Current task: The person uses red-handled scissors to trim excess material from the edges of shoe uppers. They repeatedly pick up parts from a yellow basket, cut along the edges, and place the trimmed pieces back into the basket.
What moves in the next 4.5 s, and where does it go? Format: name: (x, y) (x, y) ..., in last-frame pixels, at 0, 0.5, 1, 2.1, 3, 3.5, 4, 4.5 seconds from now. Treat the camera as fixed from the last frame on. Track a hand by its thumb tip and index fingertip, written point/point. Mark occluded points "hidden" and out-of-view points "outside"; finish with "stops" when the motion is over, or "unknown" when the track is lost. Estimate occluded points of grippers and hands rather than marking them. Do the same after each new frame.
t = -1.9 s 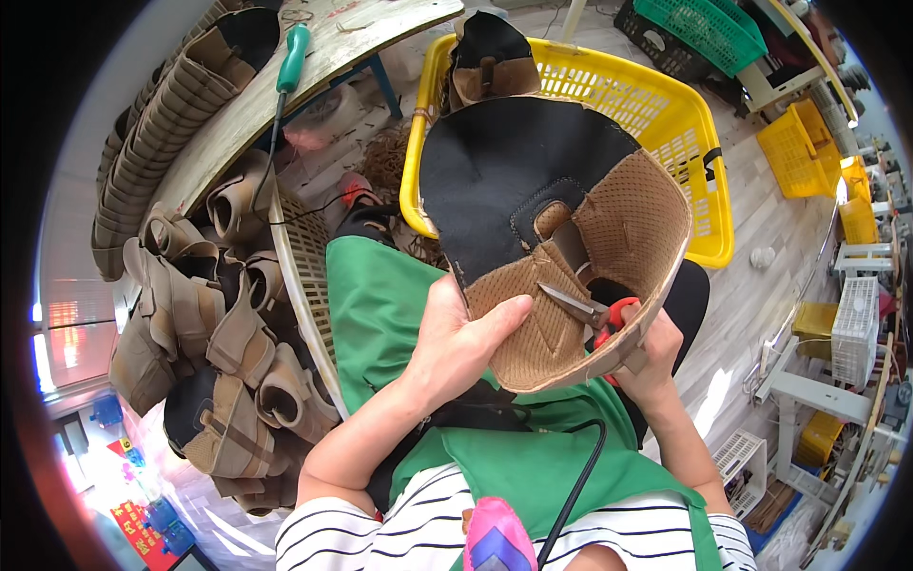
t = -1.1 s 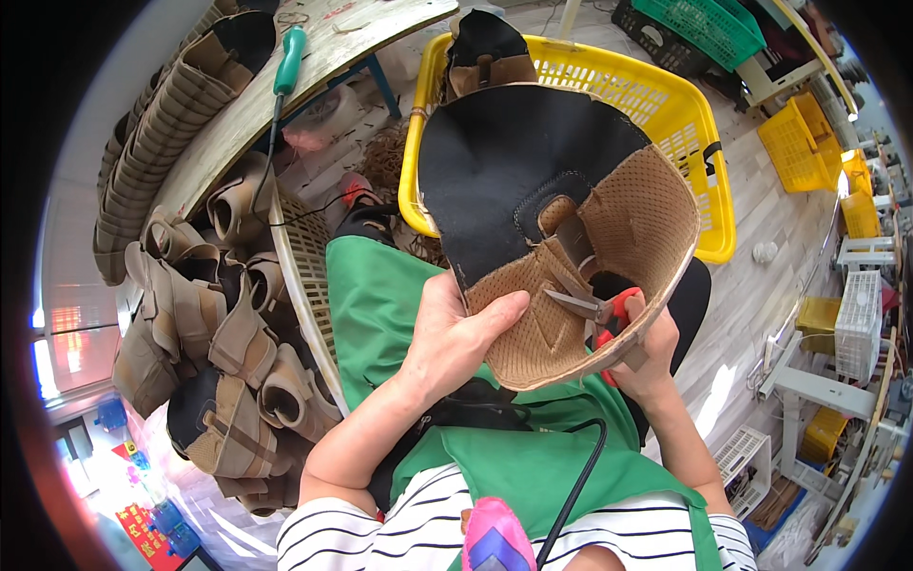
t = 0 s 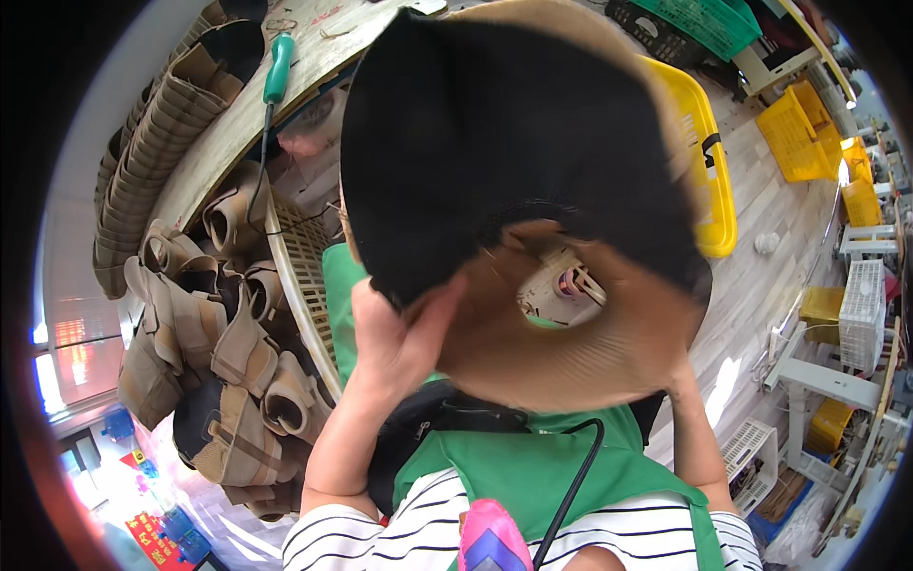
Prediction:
red-handled scissors: (630, 291) (656, 249) (613, 188) (639, 264) (640, 313) (640, 312) (644, 315) (654, 292)
tan and black shoe upper: (525, 214) (477, 48) (454, 69) (478, 32) stops
tan and black shoe upper: hidden (549, 203) (549, 203) (576, 201) (558, 212) (556, 208) (573, 215) (575, 222)
left hand: (457, 279)/(456, 252) (435, 65)/(434, 49) (439, 88)/(421, 80) (559, 234)/(545, 199) (525, 269)/(517, 222) (524, 267)/(516, 222) (534, 275)/(527, 230) (541, 281)/(534, 233)
right hand: (621, 337)/(626, 313) (647, 264)/(662, 257) (605, 196)/(616, 187) (628, 284)/(625, 281) (638, 351)/(629, 331) (641, 349)/(628, 328) (644, 345)/(640, 340) (652, 303)/(616, 290)

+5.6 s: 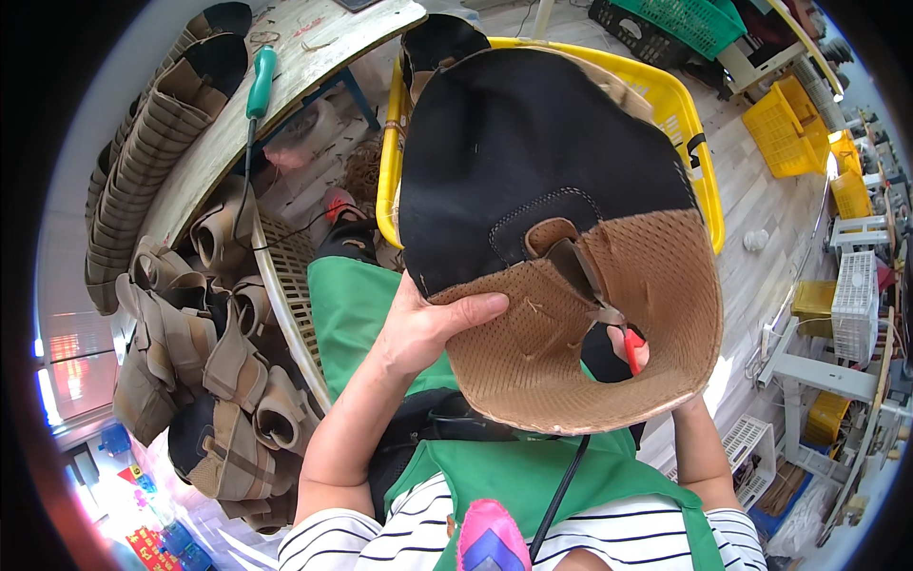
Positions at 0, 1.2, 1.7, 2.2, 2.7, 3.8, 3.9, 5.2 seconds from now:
red-handled scissors: (622, 325) (606, 317) (598, 312) (594, 311) (642, 293) (583, 205) (582, 202) (678, 309)
tan and black shoe upper: (559, 243) (559, 236) (561, 244) (563, 250) (454, 119) (460, 38) stops
tan and black shoe upper: hidden hidden hidden hidden (564, 201) (544, 194) (543, 191) (569, 210)
left hand: (502, 305)/(503, 248) (526, 295)/(515, 255) (527, 296)/(525, 268) (536, 306)/(531, 271) (422, 162)/(415, 143) (416, 155)/(407, 143) (420, 165)/(414, 153) (523, 273)/(512, 229)
right hand: (618, 333)/(626, 313) (605, 330)/(614, 318) (596, 338)/(609, 312) (591, 333)/(605, 305) (638, 311)/(650, 298) (583, 212)/(589, 213) (584, 207)/(590, 208) (656, 295)/(650, 294)

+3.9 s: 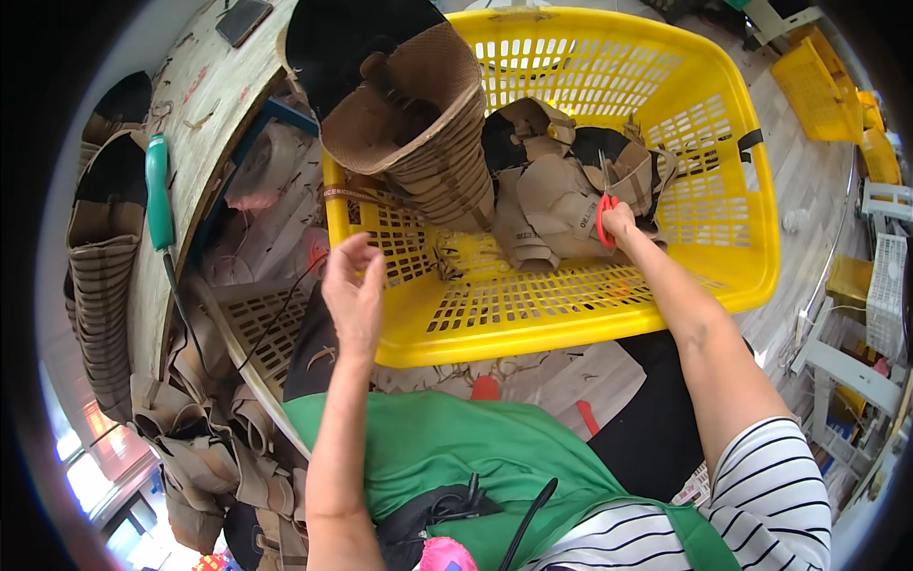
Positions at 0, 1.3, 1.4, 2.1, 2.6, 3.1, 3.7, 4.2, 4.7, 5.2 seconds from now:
red-handled scissors: (605, 206) (709, 465) (698, 465) (652, 464) (659, 467) (649, 478) (653, 487) (642, 459) (639, 475) (620, 455)
tan and black shoe upper: (556, 204) (570, 535) (526, 544) outside outside outside outside outside outside outside
left hand: (382, 247)/(370, 228) (513, 536)/(501, 478) (484, 549)/(470, 501) outside/(487, 557) outside/(486, 551) outside/(488, 540) outside/(496, 548) outside/(482, 560) outside/(480, 564) outside/(514, 536)
right hand: (608, 213)/(615, 210) (688, 458)/(683, 444) (679, 484)/(677, 472) (634, 495)/(634, 476) (638, 497)/(642, 477) (633, 514)/(633, 473) (626, 513)/(627, 497) (625, 476)/(646, 454) (624, 486)/(637, 460) (608, 475)/(627, 458)

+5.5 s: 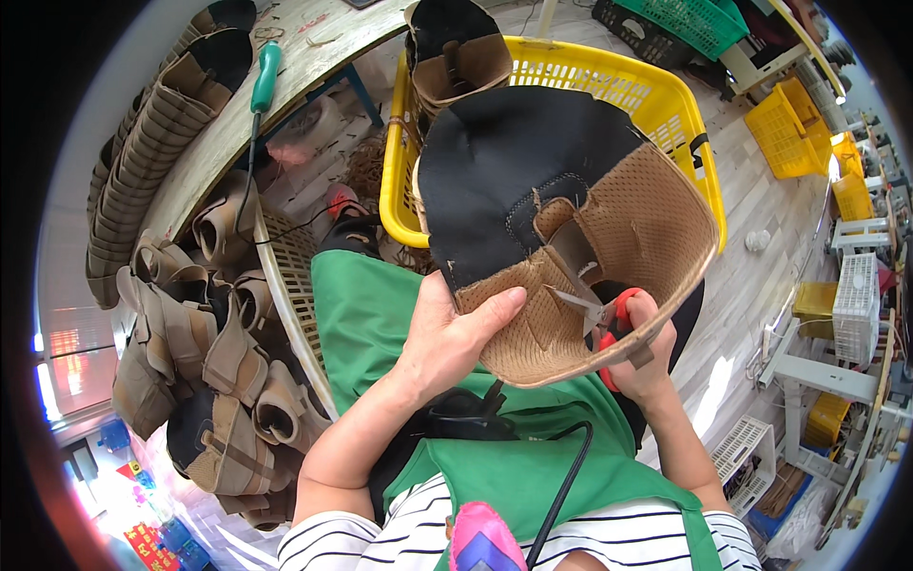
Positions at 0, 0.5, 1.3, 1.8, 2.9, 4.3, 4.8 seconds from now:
red-handled scissors: (602, 313) (595, 304) (604, 308) (654, 252) (594, 186) (608, 300) (622, 314)
tan and black shoe upper: (564, 231) (568, 237) (558, 228) (426, 56) (457, 39) stops
tan and black shoe upper: hidden hidden hidden (609, 153) (594, 159) (536, 240) (531, 246)
left hand: (524, 295)/(522, 266) (525, 299)/(526, 269) (510, 284)/(510, 257) (395, 90)/(386, 79) (409, 154)/(402, 142) (514, 342)/(515, 285) (503, 349)/(508, 297)
right hand: (601, 332)/(616, 322) (600, 327)/(613, 312) (610, 324)/(624, 313) (646, 269)/(659, 258) (605, 187)/(602, 180) (613, 321)/(588, 301) (601, 342)/(589, 323)

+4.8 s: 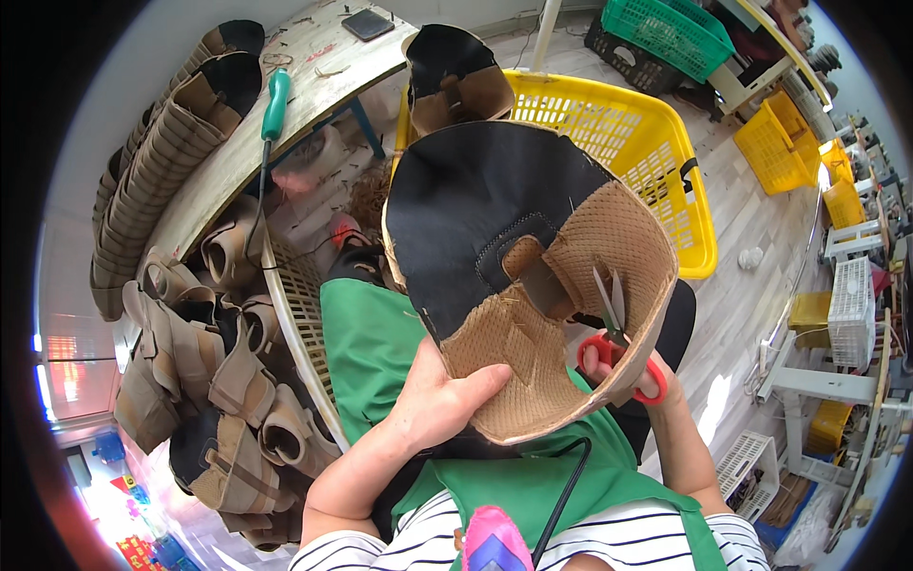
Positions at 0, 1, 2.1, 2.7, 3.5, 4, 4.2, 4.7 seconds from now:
red-handled scissors: (616, 337) (609, 351) (604, 338) (587, 324) (590, 333) (648, 304) (639, 281) (628, 210)
tan and black shoe upper: (531, 277) (512, 270) (534, 266) (534, 264) (533, 259) (457, 211) (412, 66) (449, 88)
left hand: (507, 371)/(510, 324) (495, 360)/(505, 318) (497, 349)/(502, 317) (508, 345)/(519, 317) (502, 334)/(509, 311) (385, 256)/(390, 217) (380, 126)/(372, 104) (414, 132)/(405, 123)
right hand: (598, 364)/(585, 347) (603, 377)/(600, 371) (592, 360)/(604, 336) (586, 349)/(593, 323) (584, 347)/(602, 338) (638, 317)/(651, 311) (630, 295)/(642, 292) (618, 219)/(625, 221)

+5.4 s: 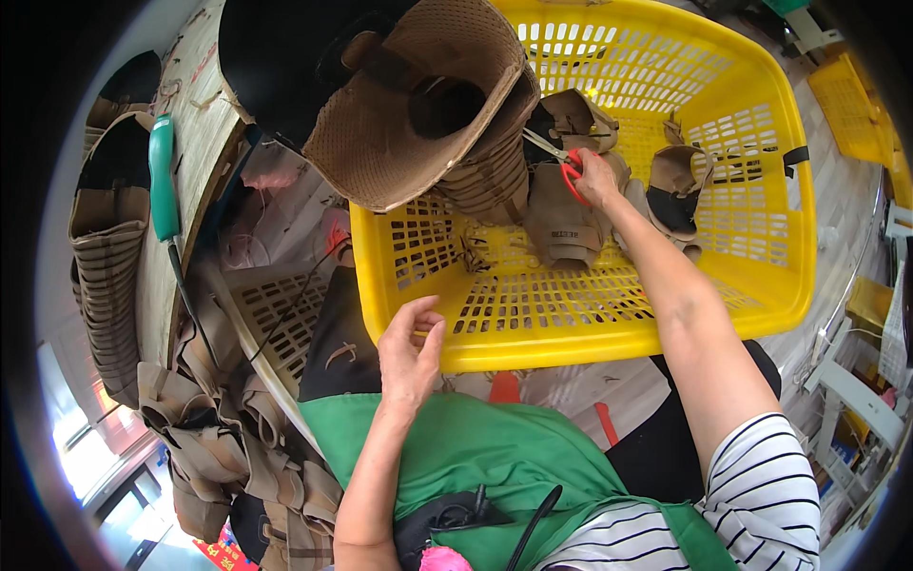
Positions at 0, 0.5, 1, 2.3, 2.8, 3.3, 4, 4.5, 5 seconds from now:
red-handled scissors: (568, 161) (717, 155) (843, 423) (665, 510) (672, 520) (686, 480) (675, 490) (666, 499) (665, 495)
tan and black shoe upper: (565, 214) (660, 231) (666, 386) hidden (562, 524) (564, 542) (572, 548) (584, 548) (577, 559)
left hand: (440, 326)/(432, 300) (611, 324)/(582, 256) (552, 372)/(572, 316) unknown
right hand: (573, 171)/(574, 158) (685, 185)/(702, 175) (779, 447)/(812, 414) (671, 534)/(641, 514) (646, 548)/(644, 528) (658, 507)/(655, 494) (659, 513)/(665, 500) (644, 526)/(646, 506) (644, 520)/(653, 512)

